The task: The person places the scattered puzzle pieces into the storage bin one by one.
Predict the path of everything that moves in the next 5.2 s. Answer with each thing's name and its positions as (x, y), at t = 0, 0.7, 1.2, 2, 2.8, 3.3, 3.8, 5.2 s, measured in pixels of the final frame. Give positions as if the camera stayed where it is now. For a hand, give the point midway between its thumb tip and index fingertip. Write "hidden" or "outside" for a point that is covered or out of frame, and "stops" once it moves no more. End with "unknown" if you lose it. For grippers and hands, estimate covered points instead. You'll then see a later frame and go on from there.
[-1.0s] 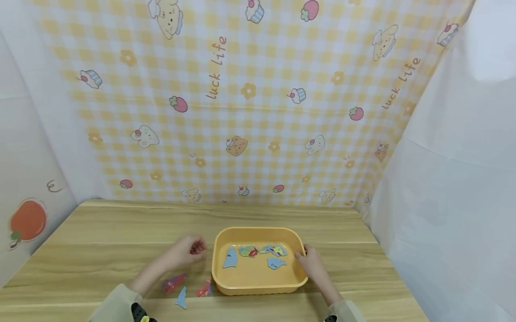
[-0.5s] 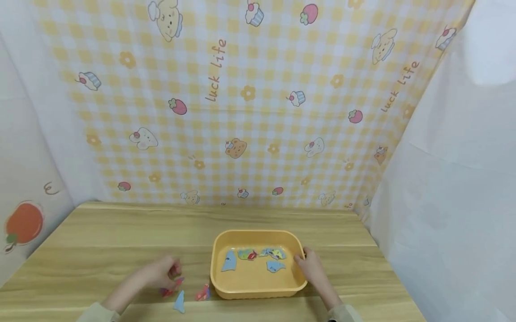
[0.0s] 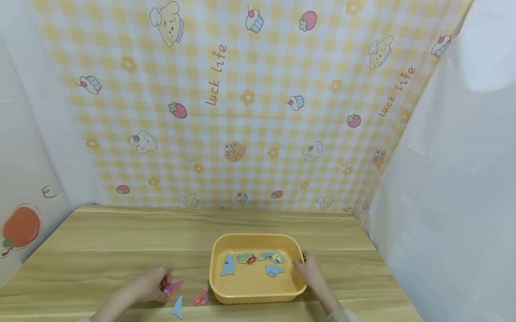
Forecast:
red and purple puzzle piece: (173, 288) (173, 284) (174, 284) (176, 274) (197, 254) (213, 248) (239, 253) (253, 268)
left hand: (163, 297) (165, 295) (167, 294) (171, 284) (193, 262) (211, 256) (234, 261) (246, 270)

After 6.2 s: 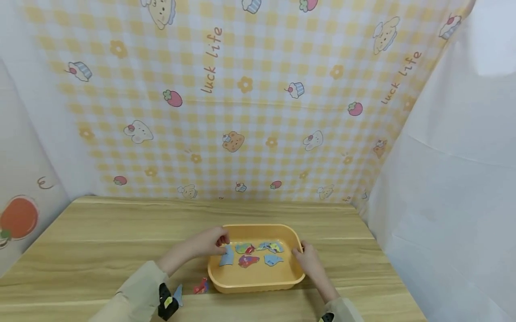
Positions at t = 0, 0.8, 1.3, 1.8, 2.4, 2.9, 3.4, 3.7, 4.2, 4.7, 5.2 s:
light blue triangular puzzle piece: (178, 295) (178, 295) (178, 295) (178, 295) (179, 282) (186, 270) (200, 256) (216, 253) (231, 261) (234, 269) (235, 274)
left hand: (222, 251) (181, 277) (175, 298) (174, 297) (177, 287) (183, 275) (197, 261) (211, 257) (226, 269) (226, 275) (226, 278)

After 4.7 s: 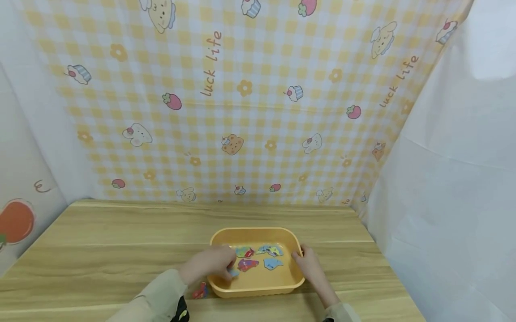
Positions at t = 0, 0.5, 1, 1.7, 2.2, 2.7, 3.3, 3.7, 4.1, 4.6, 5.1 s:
red puzzle piece with blue-purple edge: (201, 291) (201, 291) (201, 291) (201, 291) (201, 291) (201, 291) (202, 288) (202, 287) (202, 287) (201, 287) (194, 282)
left hand: (225, 279) (226, 283) (226, 282) (213, 252) (200, 274) (198, 289) (201, 293) (200, 294) (198, 293) (198, 292) (191, 287)

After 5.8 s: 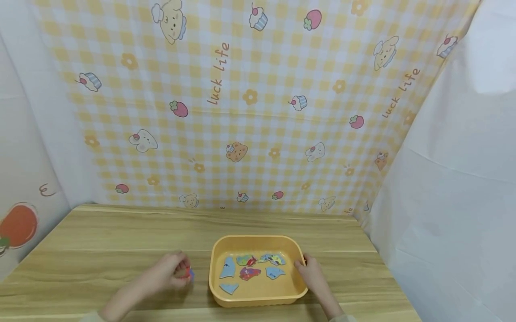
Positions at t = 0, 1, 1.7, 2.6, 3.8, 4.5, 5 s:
red puzzle piece with blue-purple edge: (188, 273) (207, 255) (221, 255) (236, 255) (255, 267) (258, 279) (261, 283)
left hand: (186, 278) (203, 259) (216, 258) (235, 260) (252, 273) (255, 285) (257, 289)

